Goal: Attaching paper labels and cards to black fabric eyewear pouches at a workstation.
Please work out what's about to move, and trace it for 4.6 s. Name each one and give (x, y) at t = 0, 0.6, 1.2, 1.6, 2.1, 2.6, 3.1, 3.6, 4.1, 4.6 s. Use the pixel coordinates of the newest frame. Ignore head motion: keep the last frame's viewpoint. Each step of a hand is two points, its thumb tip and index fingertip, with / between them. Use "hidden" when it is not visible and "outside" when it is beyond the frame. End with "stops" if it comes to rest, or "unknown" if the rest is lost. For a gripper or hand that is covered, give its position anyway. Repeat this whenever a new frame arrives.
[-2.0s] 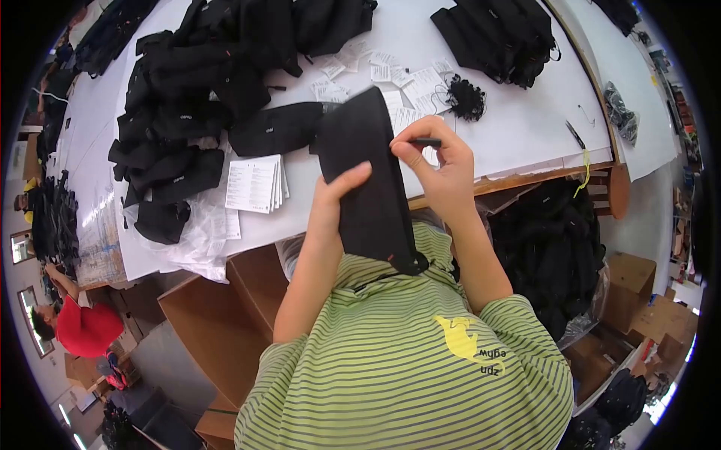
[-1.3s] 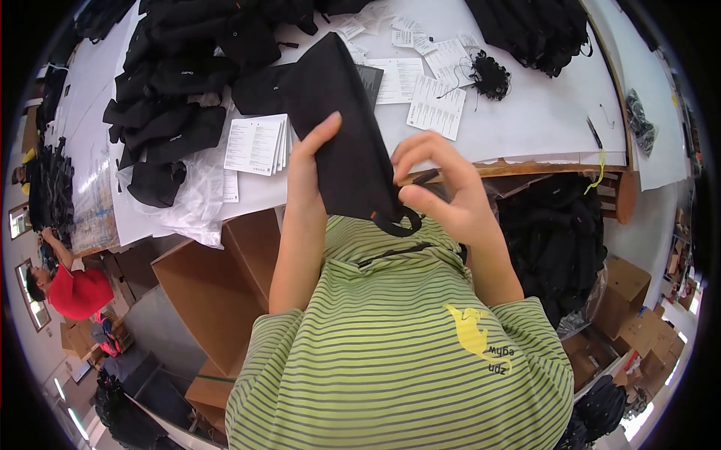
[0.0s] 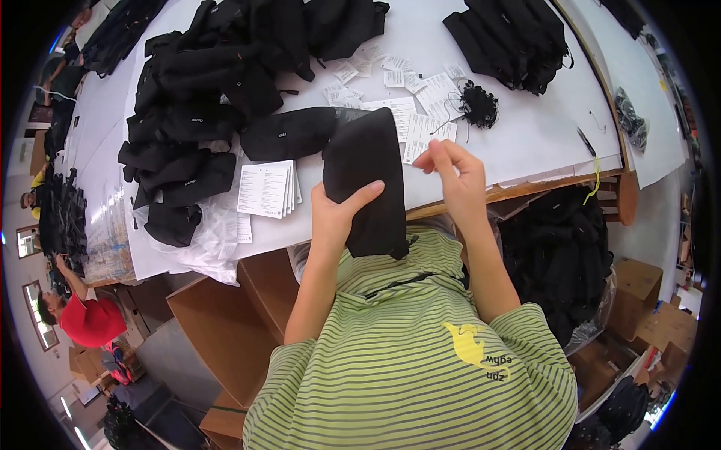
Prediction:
black fabric zip pouch: (366, 180) (347, 158) (381, 183) (491, 58) (541, 116) (520, 130) (608, 95) (531, 64) outside hidden
stack of black fabric pouches: (507, 40) (507, 40) (507, 40) (507, 40) (507, 40) (507, 40) (507, 40) (498, 41) outside outside
left hand: (378, 183)/(369, 171) (320, 161)/(334, 148) (344, 176)/(333, 160) (281, 177)/(270, 164) (269, 190)/(236, 177) (266, 190)/(231, 179) (351, 147)/(336, 120) (482, 34)/(446, 50) outside outside
right hand: (426, 147)/(420, 156) (379, 216)/(376, 176) (416, 194)/(405, 168) (535, 100)/(521, 90) (537, 147)/(556, 137) (522, 170)/(533, 144) (610, 126)/(600, 110) (541, 42)/(531, 51) outside outside

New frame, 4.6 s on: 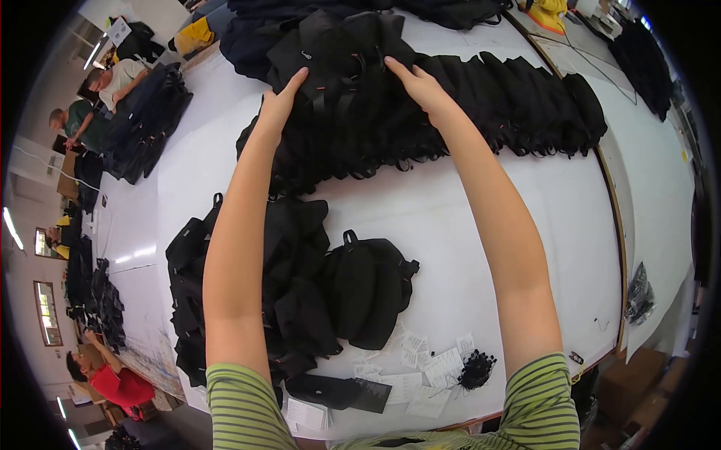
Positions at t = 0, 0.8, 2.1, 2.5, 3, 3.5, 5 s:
stack of black fabric pouches: (341, 70) (326, 150) hidden hidden hidden hidden hidden
black and white hang tag: hidden hidden (306, 402) (300, 401) (295, 418) (366, 444) outside
thin black tag string: hidden hidden (474, 406) (487, 419) (488, 412) hidden outside
left hand: (306, 76)/(283, 94) (323, 338)/(310, 313) (302, 404)/(282, 400) (293, 401)/(281, 399) (291, 421)/(287, 415) outside/(367, 440) outside
right hand: (384, 60)/(401, 64) (401, 343)/(404, 326) (489, 405)/(495, 399) (516, 418)/(523, 414) (509, 411)/(510, 402) (408, 447)/(405, 441) outside

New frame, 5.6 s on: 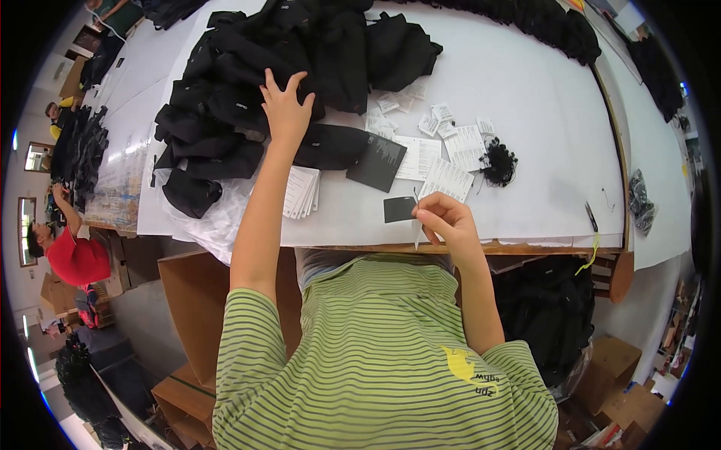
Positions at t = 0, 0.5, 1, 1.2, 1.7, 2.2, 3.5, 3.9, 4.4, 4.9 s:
black fabric zip pouch: (259, 62) (369, 159) (383, 185) (382, 188) (380, 192) (384, 196) (386, 197) (401, 209) (391, 215) (392, 209)
black and white hang tag: (400, 209) (391, 205) (392, 215) (393, 220) (395, 234) hidden hidden (431, 263) (448, 234) hidden
thin black tag string: (416, 199) (399, 205) (376, 228) (380, 231) (394, 231) (396, 239) (401, 233) hidden hidden hidden
left hand: (309, 93)/(303, 71) (363, 200)/(352, 166) (365, 230)/(365, 223) (370, 233)/(374, 221) (351, 228)/(351, 222) (385, 248)/(383, 245) (388, 235)/(385, 234) (388, 210)/(418, 209) (375, 221)/(379, 213) (373, 214)/(381, 204)
right hand: (418, 213)/(416, 215) (401, 208)/(401, 208) (382, 233)/(383, 227) (387, 234)/(387, 227) (421, 230)/(425, 220) (413, 233)/(408, 222) (405, 234)/(410, 221) (442, 261)/(452, 243) (453, 228)/(453, 219) (412, 236)/(415, 221)

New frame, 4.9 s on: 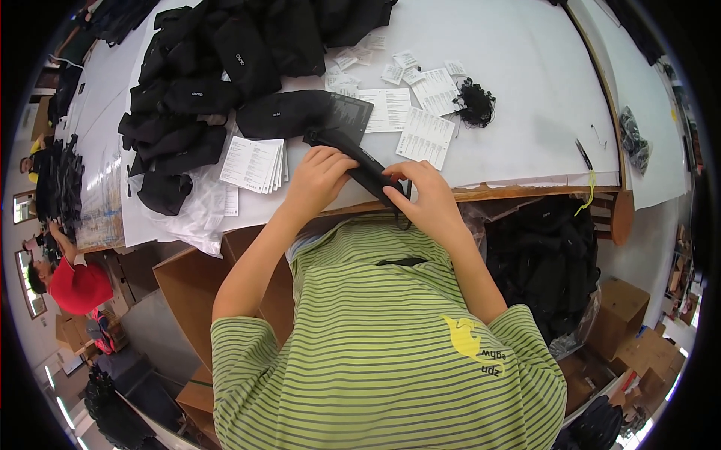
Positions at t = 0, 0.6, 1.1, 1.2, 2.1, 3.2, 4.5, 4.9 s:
black fabric zip pouch: (358, 164) (368, 182) (364, 179) (363, 180) (363, 175) (375, 174) (360, 180) (361, 176)
black and white hang tag: hidden hidden (435, 188) (436, 176) (486, 236) (472, 130) hidden hidden
left hand: (346, 175)/(352, 164) (372, 228)/(368, 212) (364, 206)/(361, 190) (363, 206)/(360, 191) (363, 194)/(355, 181) (371, 191)/(366, 183) (353, 84)/(341, 80) (354, 81)/(346, 79)
right hand: (390, 191)/(391, 175) (408, 161)/(408, 154) (437, 211)/(431, 175) (442, 202)/(437, 177) (491, 223)/(475, 206) (478, 124)/(461, 139) (399, 194)/(404, 185) (401, 188)/(406, 182)

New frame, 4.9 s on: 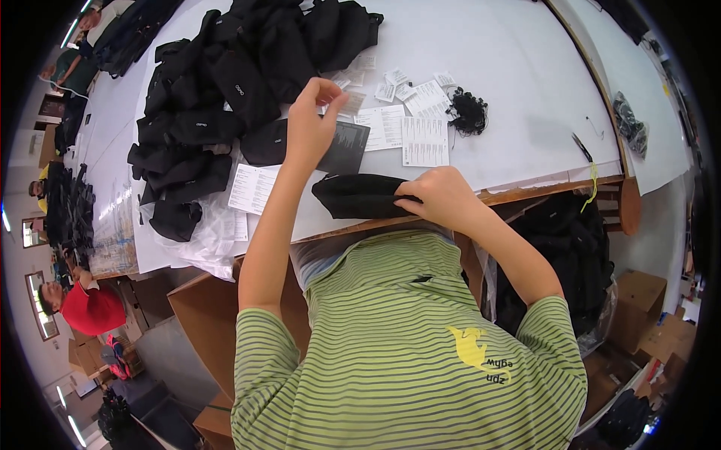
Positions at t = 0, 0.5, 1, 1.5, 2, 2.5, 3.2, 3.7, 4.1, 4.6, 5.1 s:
black fabric zip pouch: (362, 196) (355, 185) (359, 199) (327, 179) (335, 189) (365, 204) (323, 189) (347, 175) (354, 174) (441, 23) (439, 32)
small white silica gel packet: (336, 103) (363, 176) (359, 186) hidden hidden hidden hidden hidden hidden hidden hidden
left hand: (345, 104)/(338, 102) (343, 189)/(317, 166) (353, 189)/(346, 181) (328, 191)/(312, 171) (336, 187)/(334, 172) (382, 203)/(383, 192) (318, 169)/(332, 177) (320, 180)/(342, 164) (326, 187)/(315, 171) (276, 191)/(250, 180) (272, 197)/(246, 184)
right hand: (402, 204)/(406, 197) (398, 199)/(405, 194) (397, 209)/(395, 201) (378, 203)/(380, 191) (402, 191)/(401, 185) (401, 154)/(406, 148) (370, 249)/(373, 238) (384, 213)/(382, 185) (413, 185)/(410, 164) (457, 50)/(468, 46) (452, 97)/(457, 95)

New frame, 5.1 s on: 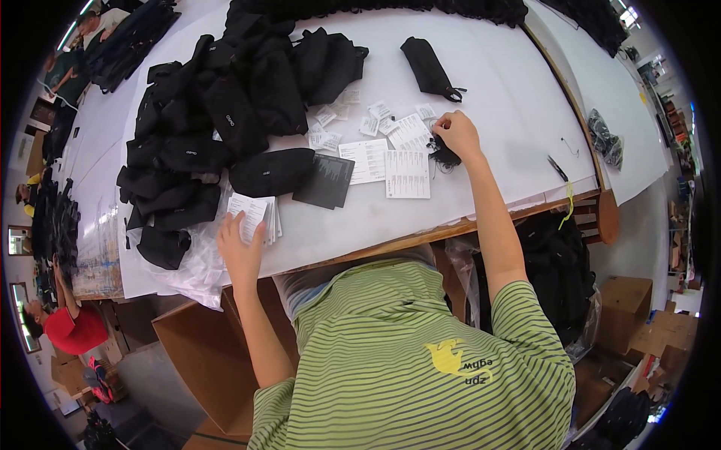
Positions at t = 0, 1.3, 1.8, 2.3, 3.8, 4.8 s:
black and white hang tag: (247, 214) (329, 232) (321, 233) (311, 226) (350, 248) (360, 278)
thin black tag string: hidden hidden (467, 97) (467, 107) (365, 223) (367, 247)
left hand: (261, 227)/(235, 212) (329, 242)/(329, 226) (331, 240)/(325, 225) (310, 222)/(306, 213) (357, 240)/(353, 220) (364, 250)/(363, 245)
right hand: (434, 128)/(439, 126) (421, 105)/(413, 98) (479, 68)/(481, 67) (488, 83)/(483, 83) (363, 229)/(366, 226) (367, 248)/(369, 251)

